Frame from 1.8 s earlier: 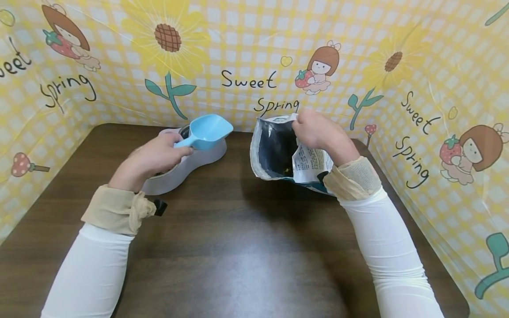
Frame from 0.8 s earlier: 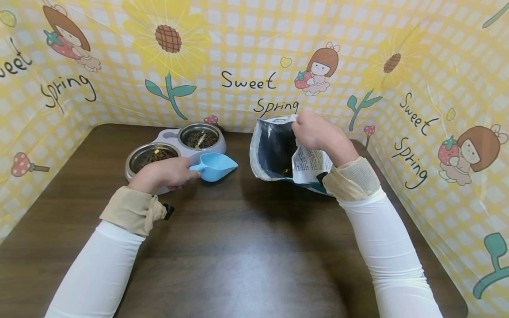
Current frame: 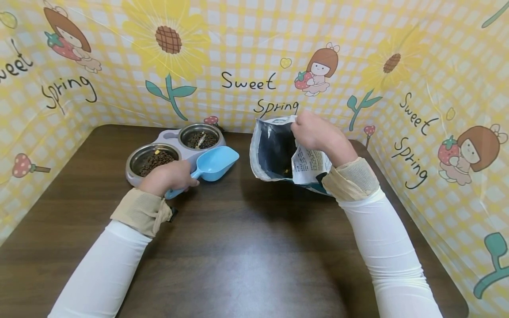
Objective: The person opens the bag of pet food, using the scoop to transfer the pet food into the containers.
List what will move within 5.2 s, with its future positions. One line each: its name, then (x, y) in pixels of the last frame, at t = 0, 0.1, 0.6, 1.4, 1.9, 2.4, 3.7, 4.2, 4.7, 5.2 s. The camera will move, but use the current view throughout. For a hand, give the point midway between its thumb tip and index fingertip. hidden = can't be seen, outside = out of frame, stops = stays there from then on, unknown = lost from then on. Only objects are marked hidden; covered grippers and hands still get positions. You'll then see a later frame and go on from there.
teal pet food bag: (290, 156) (290, 156) (290, 156) (291, 155) (292, 156) (286, 154) (306, 145) (309, 143) stops
left hand: (187, 184) (187, 184) (187, 177) (251, 120) (256, 123) (244, 107) (267, 85) (273, 82) (278, 76) (285, 86)
right hand: (287, 131) (287, 130) (286, 130) (291, 129) (291, 126) (287, 109) (319, 95) (342, 113) (334, 122) (335, 123)

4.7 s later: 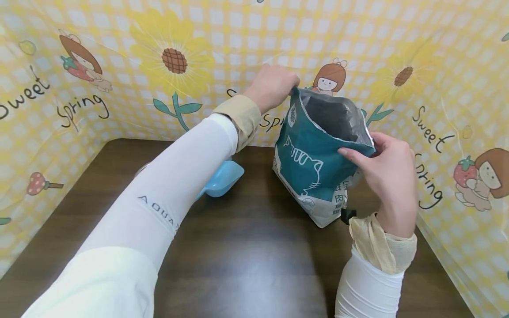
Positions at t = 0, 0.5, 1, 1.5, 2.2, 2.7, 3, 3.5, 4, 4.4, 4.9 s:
left hand: (283, 92) (290, 102) (285, 97) (286, 94) (302, 91) (352, 145) (347, 145) (349, 149) (343, 144) (341, 142) (337, 137)
right hand: (339, 142) (340, 142) (344, 149) (352, 149) (350, 149) (350, 151) (356, 157) (353, 148) (349, 147) (344, 145) (345, 143)

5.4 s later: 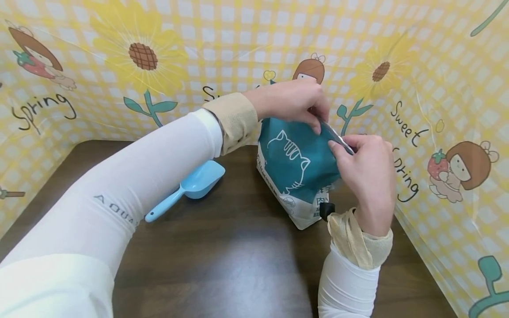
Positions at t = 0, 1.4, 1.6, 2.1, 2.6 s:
left hand: (312, 131) (294, 123) (296, 123) (290, 118) (282, 106)

